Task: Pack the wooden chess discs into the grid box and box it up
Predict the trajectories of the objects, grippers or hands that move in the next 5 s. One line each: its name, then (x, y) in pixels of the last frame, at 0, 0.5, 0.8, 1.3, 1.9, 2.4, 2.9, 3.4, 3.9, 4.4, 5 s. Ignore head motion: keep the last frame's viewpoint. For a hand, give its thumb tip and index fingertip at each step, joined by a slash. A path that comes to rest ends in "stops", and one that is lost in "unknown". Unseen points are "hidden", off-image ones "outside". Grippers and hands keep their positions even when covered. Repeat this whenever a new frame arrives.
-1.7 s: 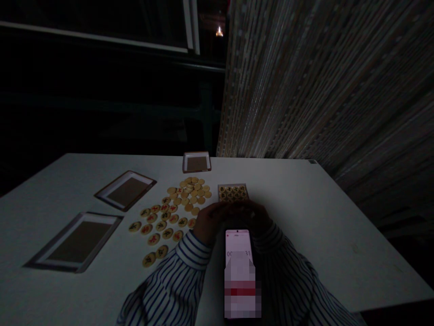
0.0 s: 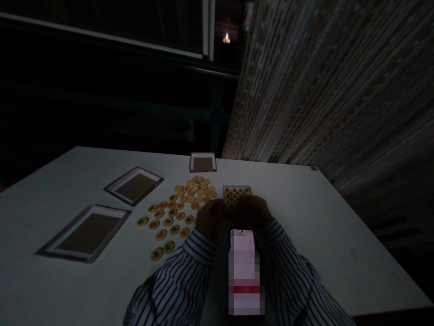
left hand: (222, 204)/(223, 203) (223, 204)/(224, 203) (223, 204)/(224, 203) (223, 205)/(224, 203) (223, 205)/(225, 204) (223, 205)/(224, 204) (224, 206)/(225, 204) (228, 210)/(228, 209) (229, 210)/(230, 209) (226, 220)/(227, 218) (183, 235)/(184, 231)

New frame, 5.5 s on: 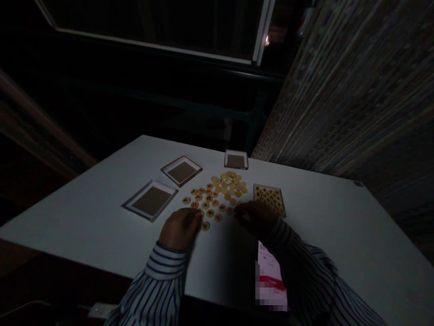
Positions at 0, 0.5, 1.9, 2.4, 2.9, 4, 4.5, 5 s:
wooden chess disc with red character: hidden hidden (202, 205) (218, 206) (230, 209) hidden hidden hidden
left hand: (200, 216)/(198, 212) (199, 216)/(199, 211) (205, 207)/(200, 198) (220, 209)/(216, 200) (232, 210)/(229, 203) (254, 203)/(252, 197) (261, 199)/(260, 197) (261, 200)/(259, 201)
right hand: (237, 216)/(234, 214) (224, 219)/(223, 214) (235, 218)/(232, 212) (247, 222)/(242, 217) (266, 208)/(263, 207) (278, 203)/(275, 202) (279, 202)/(276, 201) (264, 197)/(262, 197)

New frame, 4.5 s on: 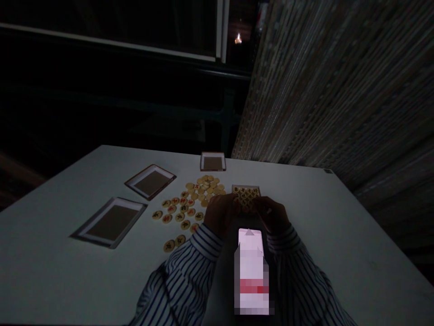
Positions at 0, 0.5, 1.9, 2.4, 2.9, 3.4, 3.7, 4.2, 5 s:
left hand: (238, 202)/(237, 200) (238, 204)/(237, 204) (231, 201)/(236, 202) (231, 202)/(236, 203) (226, 204)/(229, 202) (227, 206)/(232, 203) (229, 206)/(233, 204) (229, 207)/(234, 205) (226, 204)/(229, 201)
right hand: (255, 203)/(253, 202) (241, 200)/(240, 200) (236, 205)/(233, 204) (236, 206)/(235, 203) (236, 205)/(239, 206) (237, 206)/(241, 208) (237, 207)/(241, 209) (238, 207)/(242, 209) (241, 206)/(243, 204)

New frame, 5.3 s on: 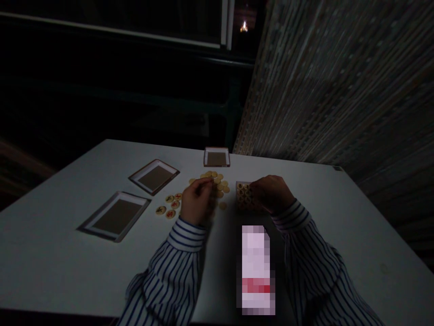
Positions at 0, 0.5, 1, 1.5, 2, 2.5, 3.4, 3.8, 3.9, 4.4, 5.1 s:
left hand: (212, 183)/(213, 180) (210, 191)/(212, 187) (223, 203)/(223, 199) (224, 204)/(223, 202) (223, 205)/(223, 204) (224, 195)/(229, 193) (222, 182)/(227, 180) (221, 182)/(226, 180) (221, 182)/(226, 180) (223, 181)/(229, 179) (227, 179)/(230, 178)
right hand: (253, 190)/(252, 191) (245, 183)/(243, 181) (241, 179)/(239, 179) (241, 182)/(240, 184) stops

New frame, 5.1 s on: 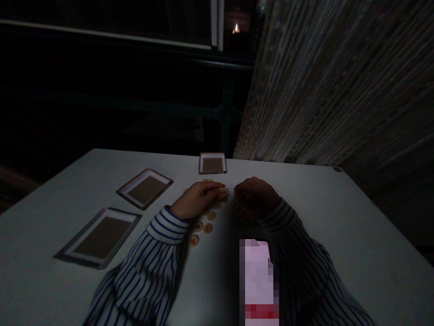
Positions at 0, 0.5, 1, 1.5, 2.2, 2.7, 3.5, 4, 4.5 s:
wooden chess disc with red character: (222, 191) (225, 187) (227, 188) (230, 189) stops

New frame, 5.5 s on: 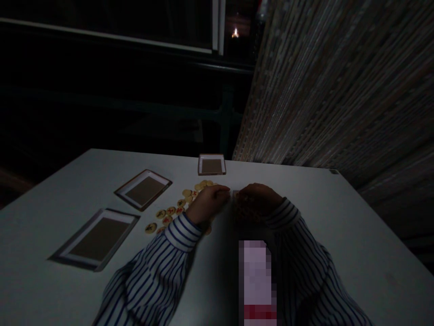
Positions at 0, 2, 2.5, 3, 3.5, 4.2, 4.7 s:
left hand: (231, 195)/(232, 192) (227, 201)/(230, 202) unknown
right hand: (241, 201)/(241, 200) (240, 214)/(243, 212) (241, 213)/(243, 213) (246, 195)/(243, 194) (247, 182)/(243, 178) (242, 182)/(238, 177) (249, 180)/(245, 174)

